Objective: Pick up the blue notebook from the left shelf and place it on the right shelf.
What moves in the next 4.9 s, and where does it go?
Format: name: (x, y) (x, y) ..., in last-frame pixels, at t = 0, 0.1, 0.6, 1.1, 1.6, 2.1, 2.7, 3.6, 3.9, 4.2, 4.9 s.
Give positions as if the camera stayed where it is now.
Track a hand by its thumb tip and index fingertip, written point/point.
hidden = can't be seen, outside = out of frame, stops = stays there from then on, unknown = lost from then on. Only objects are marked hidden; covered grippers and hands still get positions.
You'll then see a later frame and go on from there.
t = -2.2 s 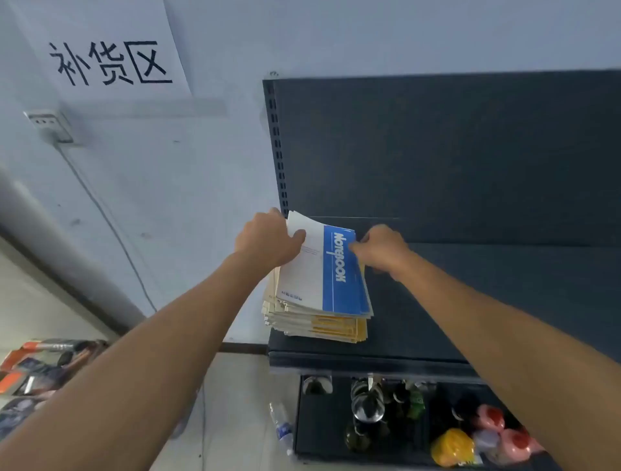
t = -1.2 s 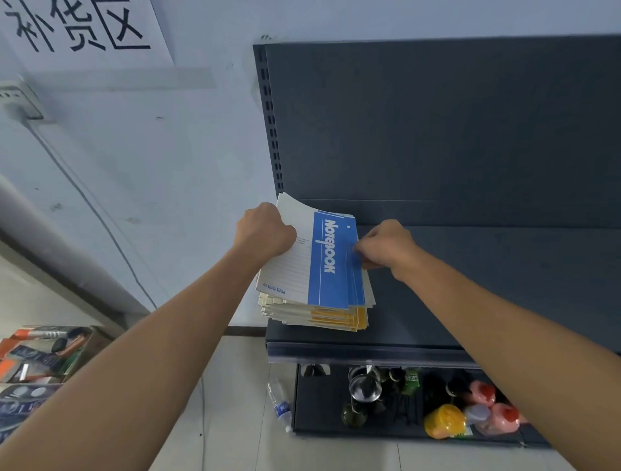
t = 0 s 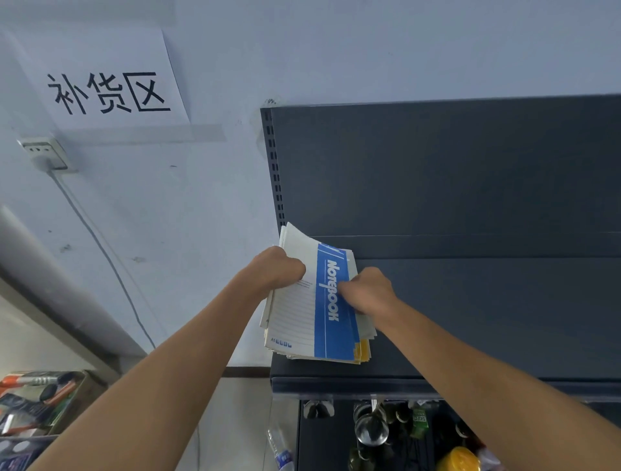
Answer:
blue and white notebook stack: (312, 297) (311, 293) (374, 277) (545, 308) outside outside outside outside outside outside outside
left hand: (298, 266)/(292, 266) (296, 264)/(295, 266) (345, 250)/(336, 250) (507, 269)/(487, 263) outside outside outside outside outside outside outside
right hand: (337, 282)/(347, 285) (336, 276)/(346, 283) (390, 255)/(397, 267) (563, 289)/(584, 311) outside outside outside outside outside outside outside

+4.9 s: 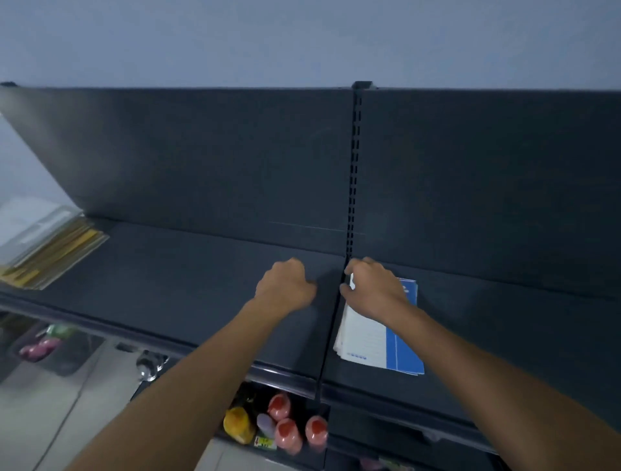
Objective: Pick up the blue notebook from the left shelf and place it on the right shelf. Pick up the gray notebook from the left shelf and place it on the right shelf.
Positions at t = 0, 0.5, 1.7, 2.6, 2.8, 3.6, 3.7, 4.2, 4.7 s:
gray and white notebook stack: (27, 223) (27, 223) (27, 223) (27, 223) (26, 235) (12, 242) (9, 242) outside (3, 242)
left hand: (309, 282)/(297, 285) (96, 290)/(98, 291) outside outside outside outside outside outside outside
right hand: (345, 282)/(350, 275) (132, 288)/(138, 277) outside (33, 219)/(46, 220) (32, 228)/(34, 236) (8, 227)/(26, 239) (1, 227)/(28, 237) (5, 232)/(8, 241) (18, 234)/(27, 241)

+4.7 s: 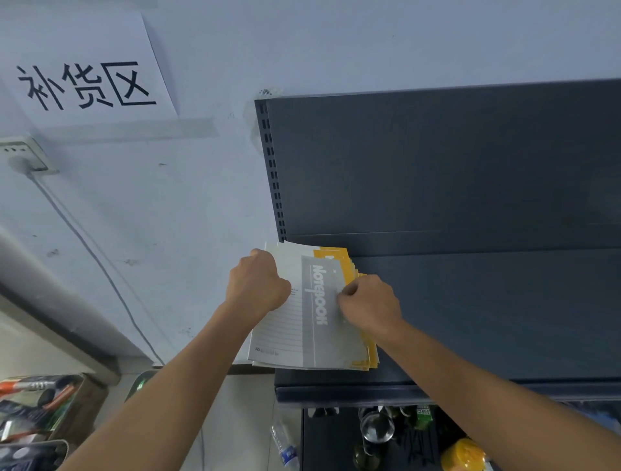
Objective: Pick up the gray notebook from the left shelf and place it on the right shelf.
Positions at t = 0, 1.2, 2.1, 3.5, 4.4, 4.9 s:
gray and white notebook stack: (308, 310) (566, 322) outside outside outside outside
left hand: (271, 280)/(265, 277) (522, 279)/(507, 262) outside outside outside outside
right hand: (342, 294)/(345, 301) (603, 317)/(611, 336) outside outside outside outside

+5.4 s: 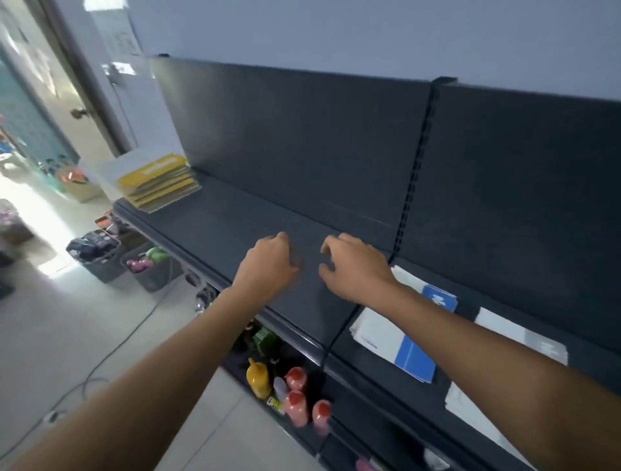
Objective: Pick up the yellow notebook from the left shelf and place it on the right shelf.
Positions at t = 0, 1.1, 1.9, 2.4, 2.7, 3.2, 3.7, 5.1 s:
yellow and white notebook stack: (139, 167) (139, 167) (139, 167) (139, 167) (139, 164) (135, 167) (126, 165) (146, 175)
left hand: (297, 259)/(289, 253) (53, 219)/(55, 219) (121, 153)/(126, 152) (133, 147)/(139, 148) (133, 150)/(134, 146) (133, 154)/(131, 151) (126, 152)/(119, 151) (145, 154)/(145, 158)
right hand: (322, 260)/(326, 252) (84, 207)/(90, 203) (141, 161)/(147, 161) (148, 161)/(154, 162) (142, 169)/(146, 178) (132, 168)/(147, 177) (124, 168)/(142, 172) (151, 174)/(153, 174)

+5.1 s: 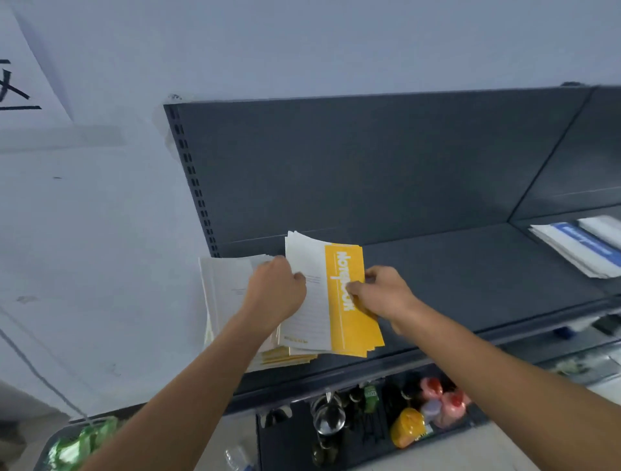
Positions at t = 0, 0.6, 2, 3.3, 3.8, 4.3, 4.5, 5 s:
yellow and white notebook stack: (328, 295) (534, 300) outside outside outside outside outside outside
left hand: (293, 268)/(288, 274) (503, 267)/(489, 271) outside outside outside outside outside outside
right hand: (348, 285)/(350, 284) (564, 298)/(575, 310) outside outside outside outside outside outside

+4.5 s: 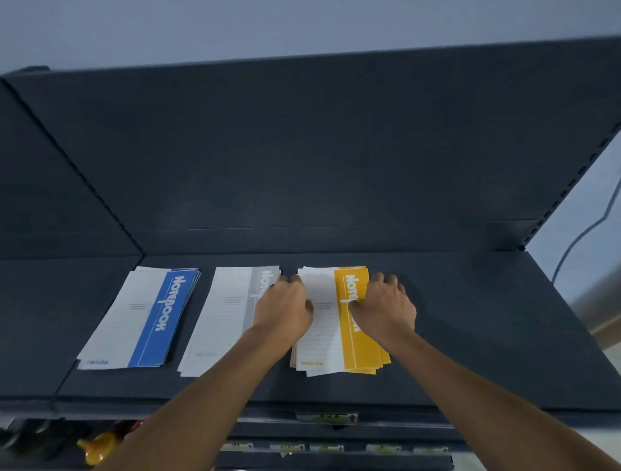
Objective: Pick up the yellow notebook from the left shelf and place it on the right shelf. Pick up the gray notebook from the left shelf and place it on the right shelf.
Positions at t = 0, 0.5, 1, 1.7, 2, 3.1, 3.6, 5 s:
yellow and white notebook stack: (338, 318) (320, 316) hidden hidden hidden hidden hidden hidden
left hand: (306, 294)/(296, 285) (170, 289)/(163, 298) outside outside outside outside outside outside
right hand: (356, 299)/(373, 284) (196, 287)/(198, 279) outside outside outside outside outside outside

